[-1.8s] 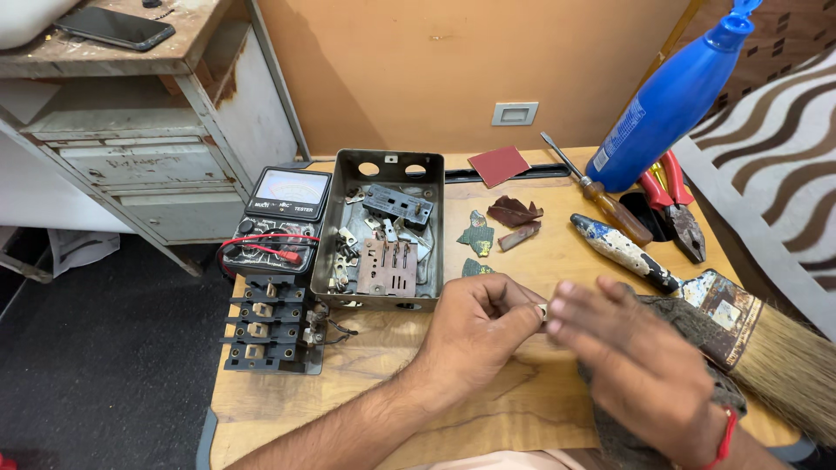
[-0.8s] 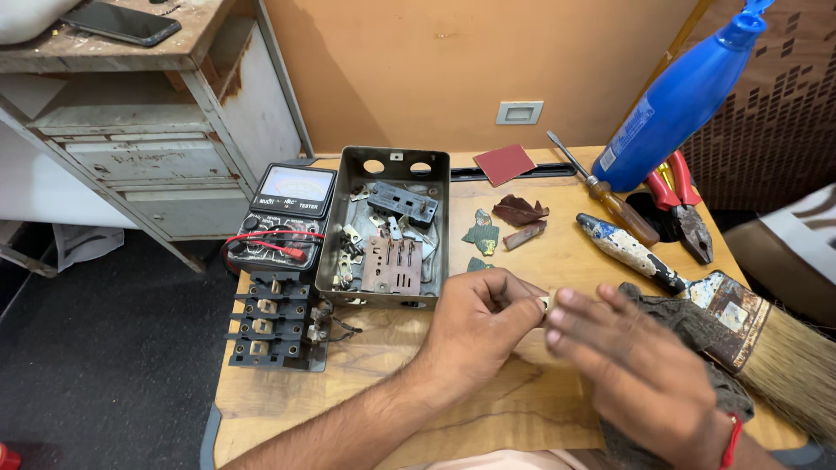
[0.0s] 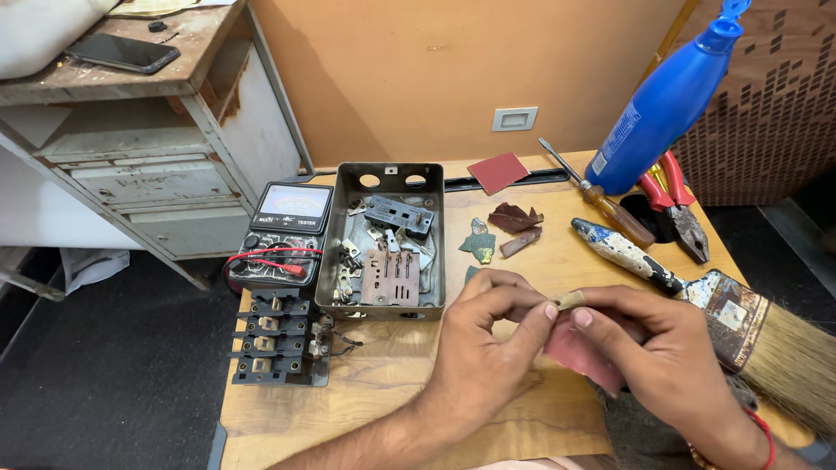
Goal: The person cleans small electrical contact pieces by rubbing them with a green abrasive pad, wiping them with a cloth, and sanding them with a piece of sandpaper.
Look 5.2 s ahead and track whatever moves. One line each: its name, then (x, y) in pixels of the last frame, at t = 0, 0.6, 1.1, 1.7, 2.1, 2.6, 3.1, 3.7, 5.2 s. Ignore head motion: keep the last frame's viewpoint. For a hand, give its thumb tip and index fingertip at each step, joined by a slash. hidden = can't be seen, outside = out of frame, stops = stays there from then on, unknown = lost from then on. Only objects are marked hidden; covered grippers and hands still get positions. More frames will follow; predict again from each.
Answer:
small metal contact piece: (568, 300) (562, 313) (556, 324) (550, 315) (546, 309) (559, 311) (565, 319) (562, 320) hidden
worn red sandpaper with beige backing: (581, 352) (591, 370) (577, 309) (580, 296) (590, 297) (577, 329) (579, 358) (591, 370) (561, 363)
left hand: (547, 317)/(547, 312) (557, 332)/(550, 334) (538, 312)/(543, 319) (530, 309)/(533, 307) (534, 306)/(537, 304) (542, 309)/(544, 305) (556, 327)/(560, 323) (550, 326)/(559, 329) (566, 334)/(577, 327)
right hand: (583, 318)/(575, 302) (575, 346)/(561, 340) (594, 341)/(586, 326) (582, 331)/(558, 317) (583, 335)/(561, 316) (579, 322)/(586, 290) (574, 331)/(572, 314) (572, 329)/(569, 321) (563, 325)/(565, 310)

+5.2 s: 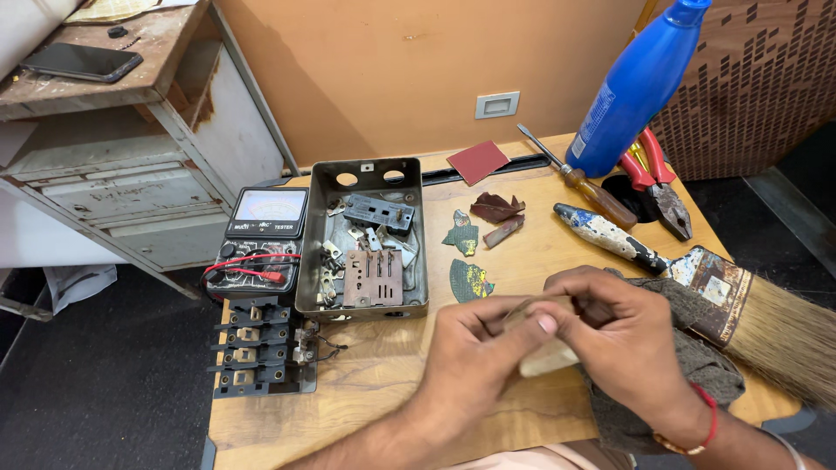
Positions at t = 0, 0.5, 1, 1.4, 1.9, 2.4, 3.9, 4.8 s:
small metal contact piece: hidden hidden hidden hidden hidden hidden (523, 310) (511, 295)
worn red sandpaper with beige backing: (546, 350) (543, 355) (543, 349) (547, 349) (556, 359) (553, 349) (561, 334) (556, 255)
dark grey cloth: (686, 366) (686, 366) (686, 366) (686, 366) (686, 366) (686, 366) (686, 366) (605, 337)
left hand: (546, 322)/(558, 313) (548, 325)/(559, 312) (555, 342)/(564, 335) (549, 327)/(564, 317) (549, 340)/(564, 325) (540, 361)/(562, 341) (527, 315)/(545, 318) (474, 276)/(522, 292)
right hand: (547, 312)/(548, 296) (542, 312)/(539, 296) (532, 315)/(547, 309) (543, 305)/(542, 297) (545, 316)/(531, 305) (544, 315)/(532, 307) (552, 301)/(530, 293) (620, 341)/(612, 298)

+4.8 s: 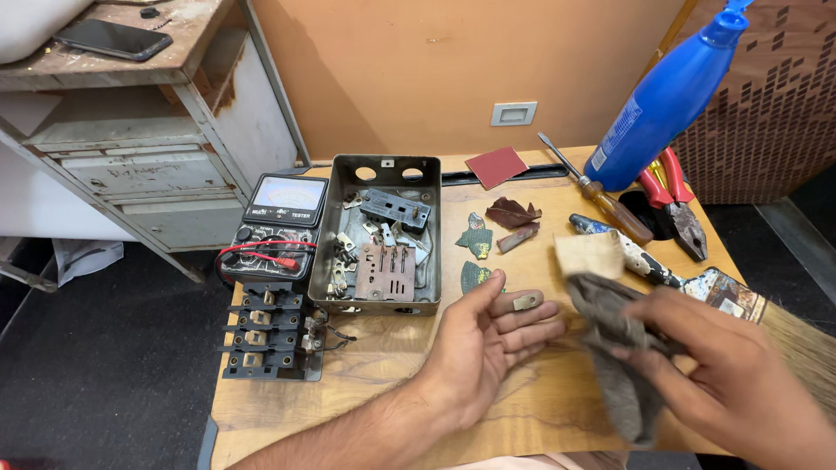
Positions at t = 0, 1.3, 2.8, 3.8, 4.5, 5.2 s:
small metal contact piece: (526, 302) hidden (566, 372) hidden (524, 361) (524, 361)
worn red sandpaper with beige backing: (589, 255) (589, 255) (589, 255) (589, 255) (569, 267) (555, 298)
dark grey cloth: (622, 350) (578, 344) (576, 376) (657, 370) (651, 392) (651, 392)
left hand: (491, 280)/(537, 300) (576, 364)/(576, 363) (545, 357)/(557, 360) (535, 360)/(525, 358) (518, 338)/(523, 321) (540, 314)/(538, 333)
right hand: (634, 356)/(628, 313) (588, 368)/(600, 355) (572, 389)/(575, 375) (640, 377)/(677, 324) (578, 299)/(584, 281) (597, 295)/(593, 302)

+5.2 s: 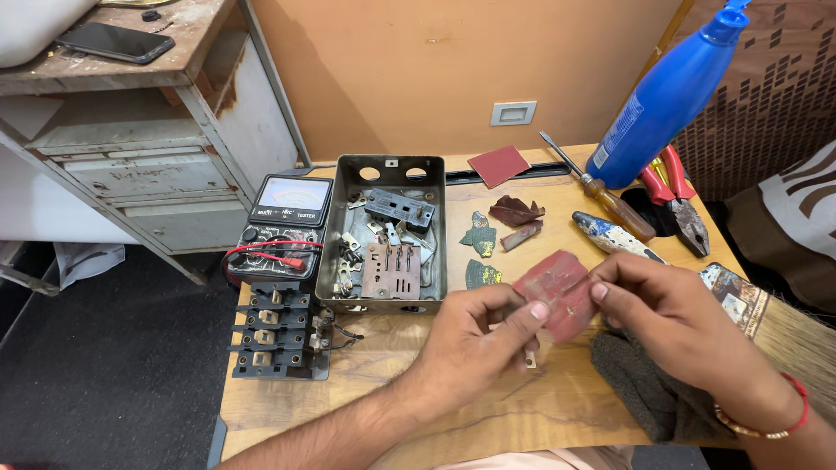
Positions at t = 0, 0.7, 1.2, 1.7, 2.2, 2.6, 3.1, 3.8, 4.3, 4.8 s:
worn red sandpaper with beige backing: (559, 296) (550, 292) (543, 289) (568, 311) (549, 324) (576, 309) (559, 325) (556, 336) (553, 341) (555, 320)
dark grey cloth: (650, 389) (538, 335) (666, 301) (642, 393) stops
left hand: (543, 313)/(541, 332) (523, 350)/(545, 326) (520, 303)/(516, 321) (541, 327)/(530, 330) (535, 323)/(536, 285) (544, 325)/(539, 304) (535, 323)/(535, 302) (547, 332)/(544, 316) (538, 324)/(543, 313) (554, 337)/(549, 326)
right hand: (598, 295)/(595, 301) (562, 312)/(537, 277) (666, 257)/(658, 236) (611, 325)/(598, 265) (571, 325)/(557, 292) (590, 293)/(594, 258) (570, 314)/(566, 282) (573, 323)/(568, 302) stops

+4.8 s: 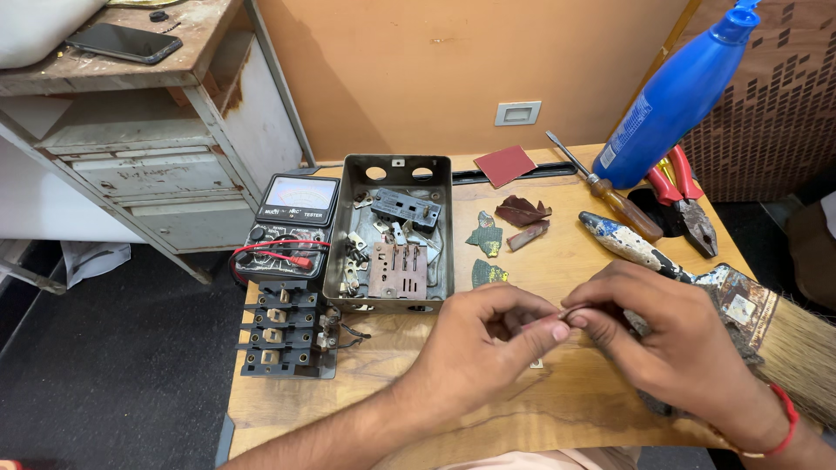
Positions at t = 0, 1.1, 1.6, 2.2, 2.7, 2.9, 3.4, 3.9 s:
worn red sandpaper with beige backing: (564, 317) (566, 316) (565, 314) (554, 318) (561, 337) (583, 321) (624, 292) (604, 325)
left hand: (562, 334)/(556, 323) (552, 318)/(566, 329) (538, 336)/(544, 298) (534, 337)/(539, 314) (526, 353)/(546, 321) (532, 362)/(555, 321) (549, 377)/(540, 347) (564, 368)/(545, 361)
right hand: (581, 322)/(578, 300) (590, 320)/(578, 300) (593, 313)/(579, 297) (569, 332)/(576, 312) (576, 357)/(588, 334) (582, 337)/(558, 338) (639, 302)/(632, 301) (610, 326)/(606, 305)

